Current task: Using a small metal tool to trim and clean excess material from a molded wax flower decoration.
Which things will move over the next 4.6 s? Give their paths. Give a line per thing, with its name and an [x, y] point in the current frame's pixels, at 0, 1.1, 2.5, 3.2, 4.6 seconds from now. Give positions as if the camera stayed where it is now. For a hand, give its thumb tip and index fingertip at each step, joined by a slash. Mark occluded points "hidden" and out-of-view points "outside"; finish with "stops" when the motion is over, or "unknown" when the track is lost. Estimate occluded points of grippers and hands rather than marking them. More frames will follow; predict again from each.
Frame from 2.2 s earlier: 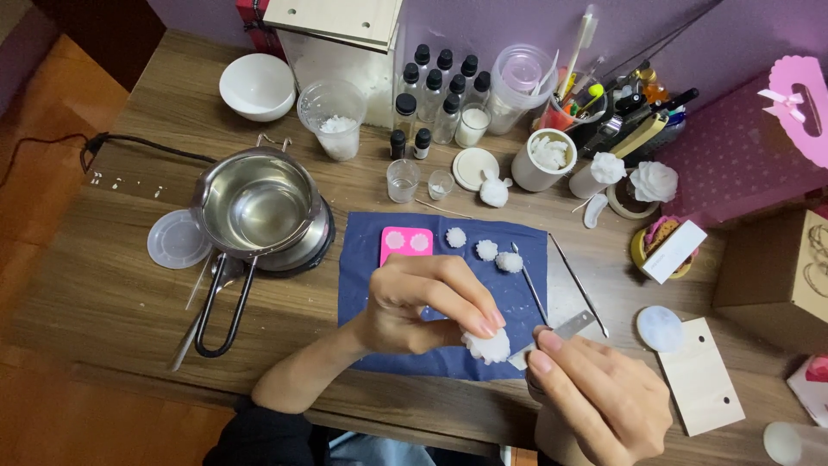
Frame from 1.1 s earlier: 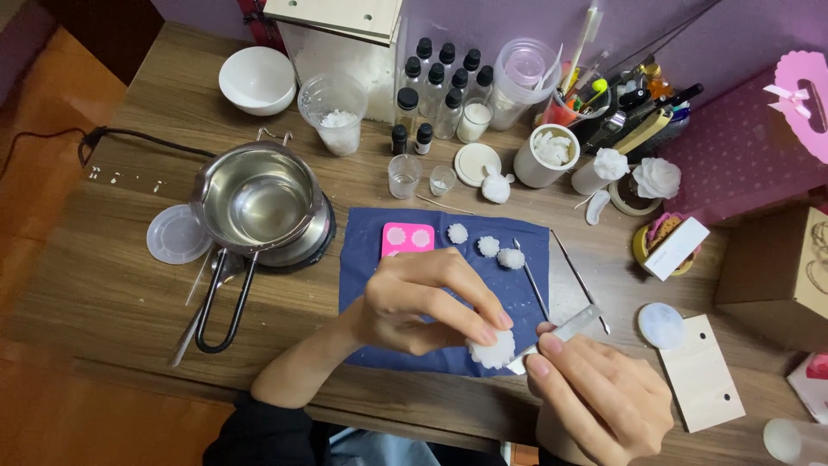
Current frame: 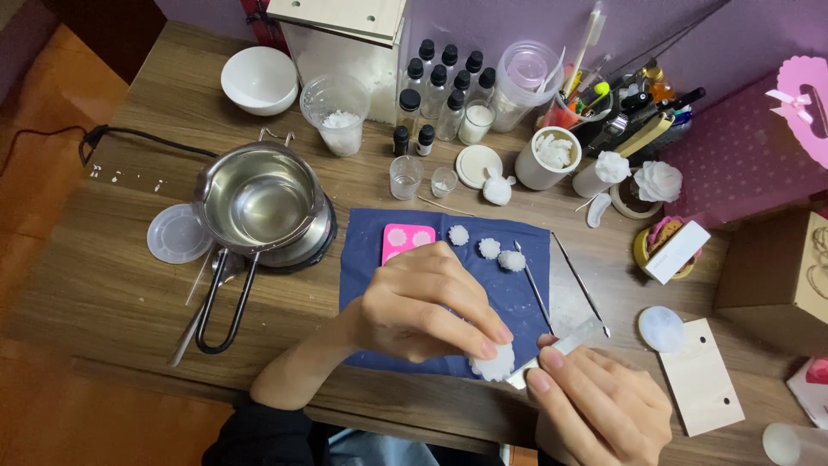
white wax flower: [493, 362] [493, 366] [485, 368] [484, 301] [509, 311]
flat metal craft blade: [559, 349] [556, 352] [536, 342] hidden [549, 297]
left hand: [474, 346]/[493, 349] [474, 348]/[495, 352] [480, 355]/[489, 353] [490, 310]/[488, 297] [504, 309]/[512, 288]
right hand: [557, 382]/[536, 375] [556, 384]/[535, 376] [531, 391]/[519, 371] [596, 341]/[553, 308] [578, 318]/[542, 306]

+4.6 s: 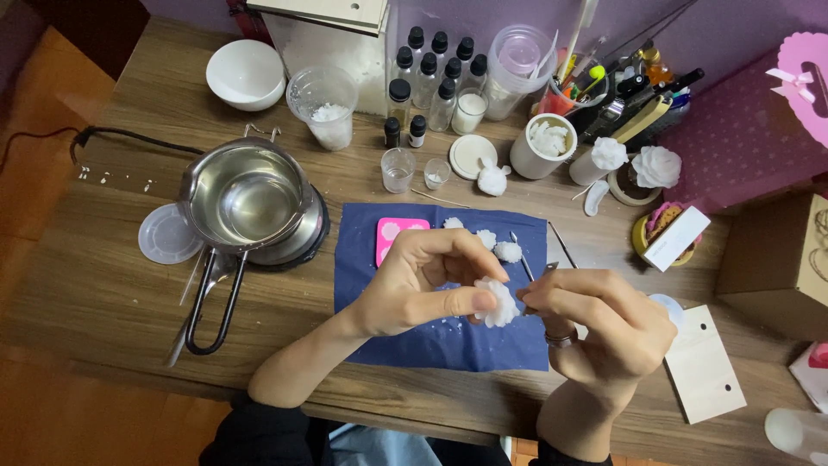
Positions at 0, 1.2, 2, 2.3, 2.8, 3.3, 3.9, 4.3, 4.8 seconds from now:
white wax flower: [497, 303] [498, 294] [501, 297] [500, 292] [497, 288] [493, 279] [494, 284] [489, 273] [488, 298]
flat metal craft blade: [540, 287] [532, 295] [537, 285] [539, 282] [534, 277] [531, 285] [527, 294] [524, 301] [535, 309]
left hand: [492, 301]/[501, 279] [495, 298]/[490, 272] [494, 298]/[493, 275] [494, 293]/[494, 272] [501, 288]/[504, 266] [495, 277]/[499, 257] [497, 283]/[499, 263] [489, 275]/[495, 252] [485, 299]/[480, 282]
right hand: [570, 308]/[532, 297] [547, 300]/[533, 292] [562, 291]/[528, 295] [558, 295]/[526, 294] [550, 271]/[516, 297] [547, 264]/[505, 293] [506, 277]/[503, 304] [518, 298]/[526, 307] [571, 299]/[543, 301]

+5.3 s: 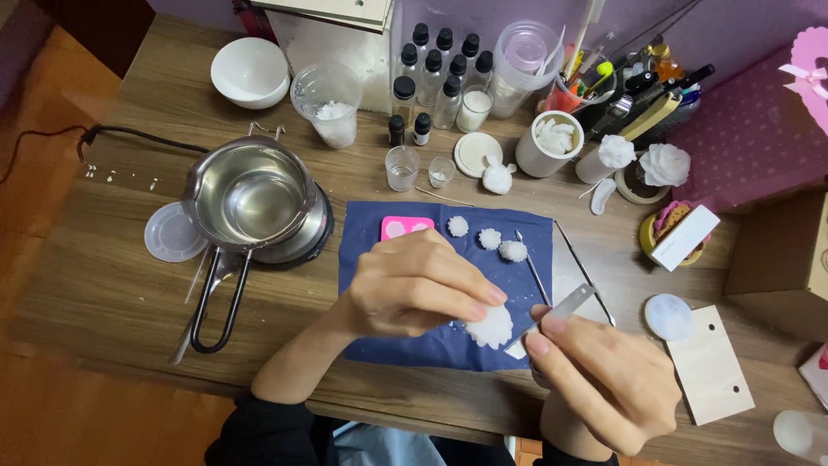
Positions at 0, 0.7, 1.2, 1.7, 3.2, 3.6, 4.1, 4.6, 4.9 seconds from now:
white wax flower: [490, 326] [491, 341] [489, 351] [488, 350] [473, 284] [484, 288] [493, 313] stops
left hand: [466, 308]/[482, 311] [455, 315]/[481, 328] [463, 323]/[489, 335] [461, 324]/[487, 333] [475, 295]/[462, 283] [489, 302]/[481, 287] [492, 325]/[496, 294] stops
right hand: [539, 345]/[542, 336] [540, 346]/[543, 347] [551, 360]/[528, 356] [538, 351]/[523, 355] [560, 310]/[534, 306] [546, 307]/[549, 305] [534, 341]/[539, 326] [546, 330]/[546, 324] [562, 319]/[551, 323]

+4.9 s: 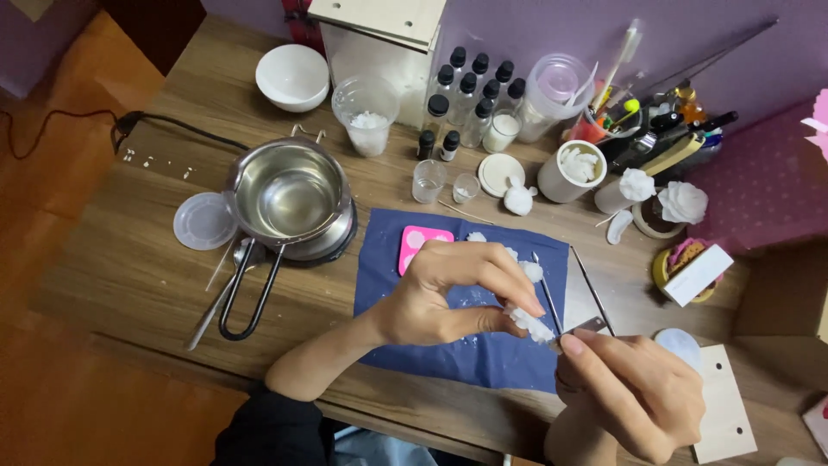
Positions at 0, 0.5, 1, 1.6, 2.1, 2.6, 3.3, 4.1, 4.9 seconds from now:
flat metal craft blade: [580, 331] [587, 335] [587, 333] [576, 321] [567, 311] [560, 306] [554, 302] [559, 300] hidden
left hand: [528, 331]/[532, 309] [529, 338]/[535, 318] [530, 341]/[541, 329] [524, 338]/[533, 334] [512, 324]/[530, 318] [518, 331]/[526, 324] [512, 329]/[512, 327] [522, 342]/[524, 333] [521, 345]/[530, 335]
right hand: [588, 336]/[578, 339] [574, 352]/[580, 347] [566, 355]/[571, 350] [561, 358]/[561, 337] [552, 346]/[557, 330] [555, 333]/[553, 327] [554, 327]/[542, 320] [554, 326]/[551, 322] [578, 317]/[537, 323]

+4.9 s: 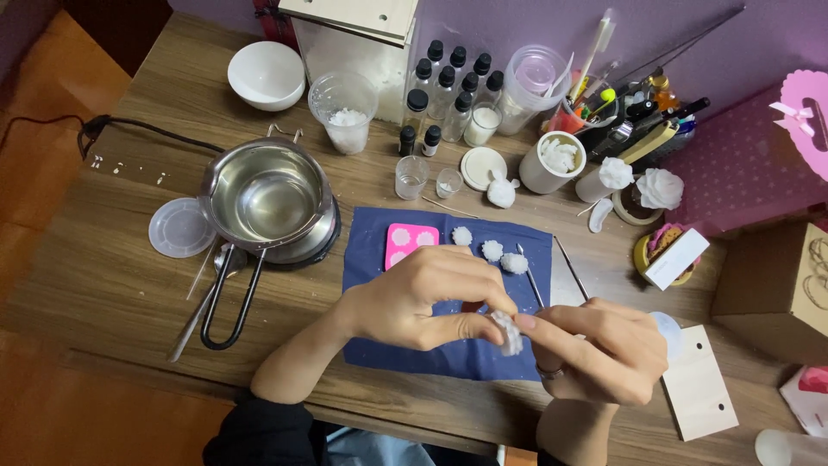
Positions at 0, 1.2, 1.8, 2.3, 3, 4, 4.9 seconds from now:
white wax flower: [507, 333] [516, 299] [522, 308] [523, 305] [524, 308] [525, 309] [505, 284]
left hand: [504, 341]/[512, 330] [513, 291]/[515, 314] [520, 292]/[517, 292] [520, 290]/[524, 290] [521, 291]/[527, 294] [525, 292]/[534, 295] [503, 279]/[515, 274]
right hand: [559, 310]/[519, 318] [577, 312]/[566, 300] [561, 306]/[553, 303] [561, 300]/[551, 298] [562, 304]/[555, 296] [562, 308]/[548, 304] [537, 319]/[544, 336]

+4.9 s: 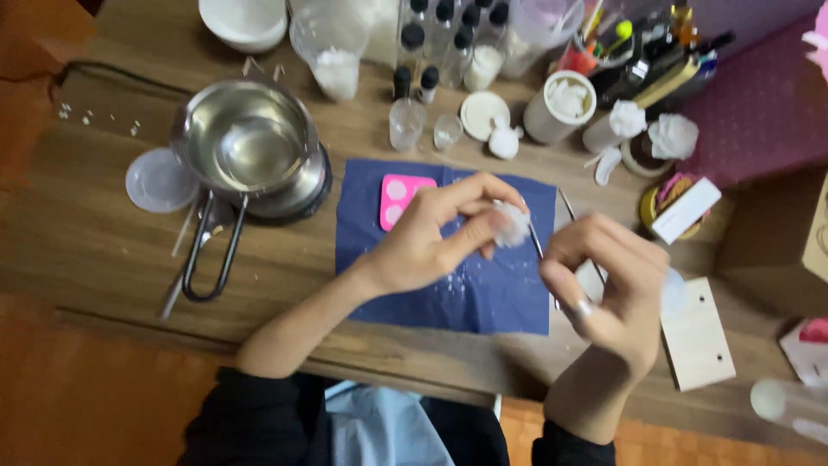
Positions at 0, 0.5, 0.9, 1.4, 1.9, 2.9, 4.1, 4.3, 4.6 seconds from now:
white wax flower: [510, 225] [378, 261] [398, 276] [455, 213] [461, 203] [517, 192] [519, 222] stops
flat metal craft blade: hidden [530, 295] [526, 279] [512, 223] [514, 225] [543, 236] stops
left hand: [508, 219]/[521, 216] [382, 264]/[381, 259] [402, 281]/[403, 277] [458, 228]/[467, 206] [468, 213]/[464, 191] [524, 211]/[532, 181] [530, 238]/[533, 214] [532, 241]/[534, 218] [534, 245]/[529, 221]
right hand: [546, 260]/[551, 280] [531, 260]/[530, 263] [525, 256]/[525, 259] [514, 194]/[519, 215] [524, 202]/[522, 219] [566, 222]/[563, 227] [561, 236]/[561, 240] [556, 239]/[553, 243] [566, 242]/[560, 243]

